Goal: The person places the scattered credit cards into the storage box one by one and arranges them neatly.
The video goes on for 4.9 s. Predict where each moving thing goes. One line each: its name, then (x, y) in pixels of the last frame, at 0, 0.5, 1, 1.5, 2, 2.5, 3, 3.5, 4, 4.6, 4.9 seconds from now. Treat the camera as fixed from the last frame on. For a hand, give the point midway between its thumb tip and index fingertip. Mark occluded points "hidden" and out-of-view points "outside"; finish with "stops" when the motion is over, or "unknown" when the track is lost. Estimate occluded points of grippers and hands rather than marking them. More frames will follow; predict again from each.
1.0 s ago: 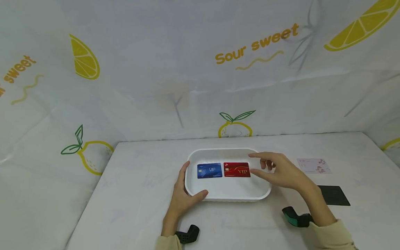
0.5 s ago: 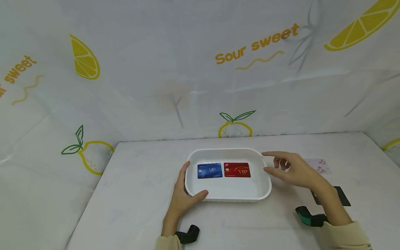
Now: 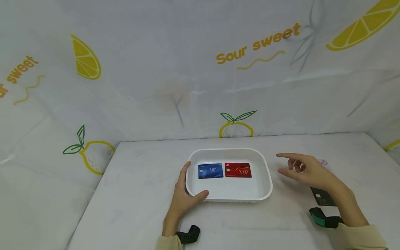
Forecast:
pink floral card: (324, 164) (324, 164) (324, 164) (324, 164) (324, 164) (324, 164) (316, 165) stops
right hand: (284, 166) (298, 167) (311, 167) (319, 169) (325, 168) unknown

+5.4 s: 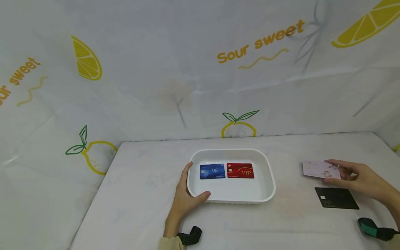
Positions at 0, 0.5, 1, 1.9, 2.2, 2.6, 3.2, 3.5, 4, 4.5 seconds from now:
pink floral card: (321, 169) (317, 169) (313, 168) (306, 164) (301, 163) (292, 164) (276, 164) (267, 165) (249, 169) (235, 176)
right hand: (330, 171) (328, 171) (324, 170) (318, 165) (313, 165) (303, 166) (286, 168) (277, 170) (258, 174) (244, 178)

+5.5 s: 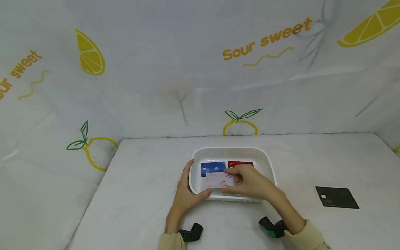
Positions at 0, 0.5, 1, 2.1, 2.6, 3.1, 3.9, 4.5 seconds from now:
pink floral card: (221, 180) (215, 184) stops
right hand: (227, 183) (223, 187) (223, 188) (222, 188) (222, 186) (224, 185) (237, 182) (251, 181)

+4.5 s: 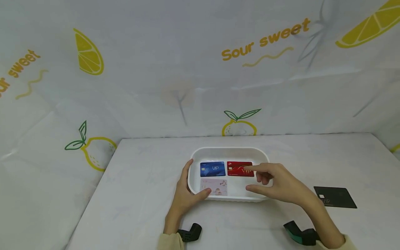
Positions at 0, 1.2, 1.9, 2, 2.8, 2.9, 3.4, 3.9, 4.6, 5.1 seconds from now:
right hand: (250, 181) (285, 185) (308, 192) (311, 193) (340, 199) (343, 199) (344, 198) (346, 199) (342, 197) (344, 197)

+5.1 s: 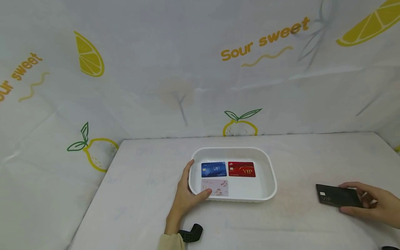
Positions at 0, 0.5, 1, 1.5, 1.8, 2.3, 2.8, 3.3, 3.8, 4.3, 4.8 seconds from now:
black VIP card: (339, 196) (336, 192) (325, 189) (313, 185) (303, 182) (279, 178) (265, 177) (256, 180) (246, 182) (244, 183) (244, 186)
right hand: (347, 197) (343, 196) (333, 193) (321, 188) (312, 186) (287, 181) (274, 181) (263, 182) (254, 184) (251, 187) (252, 190)

